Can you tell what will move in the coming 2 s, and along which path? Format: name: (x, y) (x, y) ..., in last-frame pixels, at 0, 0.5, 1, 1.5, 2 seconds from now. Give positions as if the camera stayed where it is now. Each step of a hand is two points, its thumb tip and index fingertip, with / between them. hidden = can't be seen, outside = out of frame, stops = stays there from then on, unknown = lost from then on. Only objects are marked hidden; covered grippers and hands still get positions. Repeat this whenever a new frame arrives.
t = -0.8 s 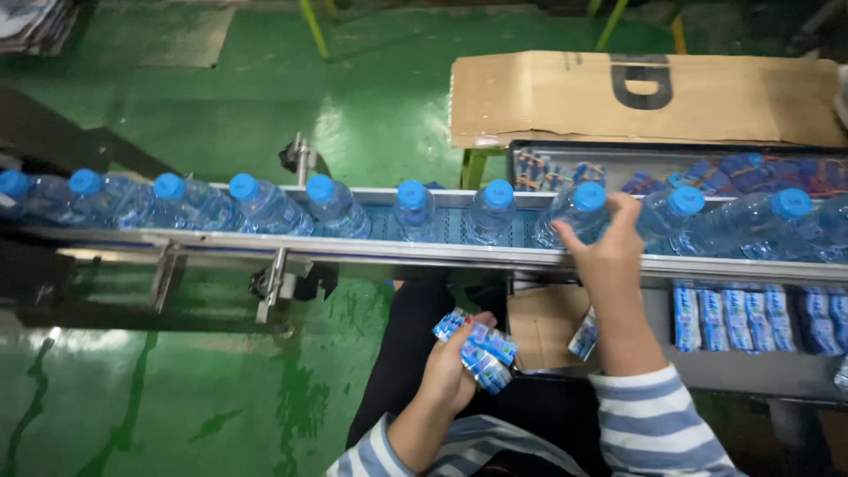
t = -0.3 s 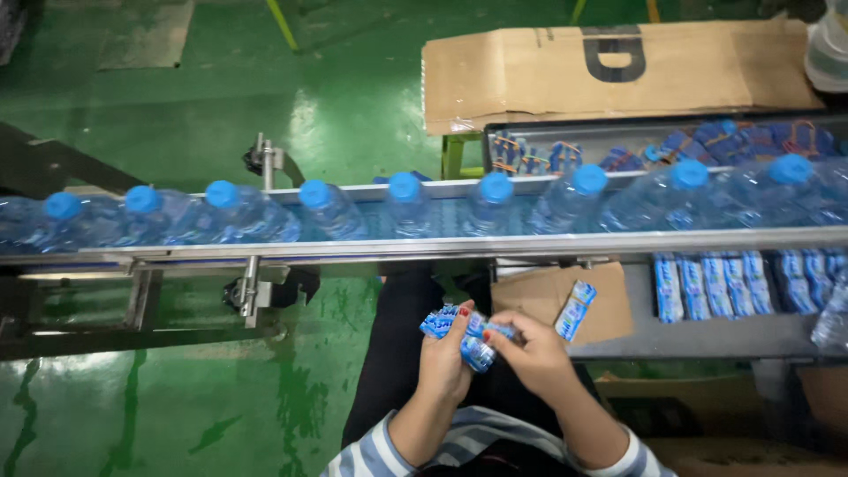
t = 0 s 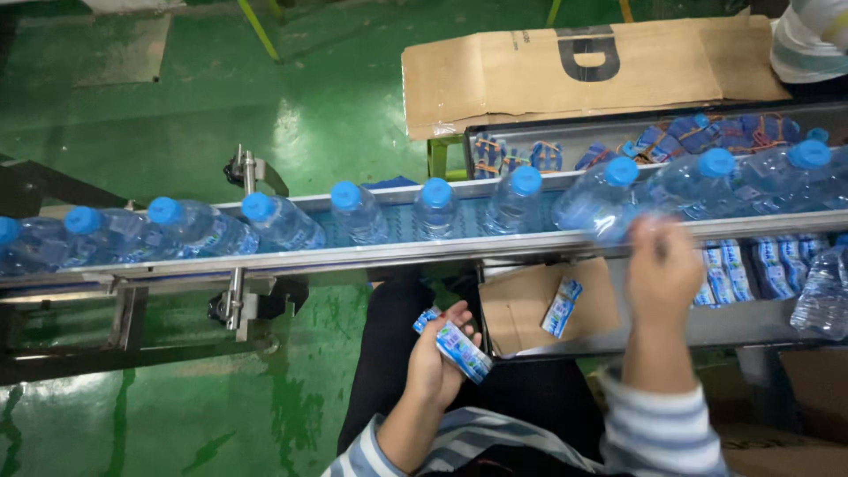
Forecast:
bunch of blue bottle labels: (453, 346) (479, 343) (434, 341) (390, 334) (390, 326)
blue bottle sleeve label: (617, 224) (484, 288) (460, 321) (428, 218) hidden
left hand: (445, 318)/(463, 305) (478, 309)/(489, 314) (453, 319)/(446, 339) (403, 305)/(399, 297) (405, 296)/(409, 289)
right hand: (648, 223)/(641, 231) (503, 301)/(501, 313) (481, 328)/(480, 325) (410, 215)/(440, 172) (442, 336)/(436, 327)

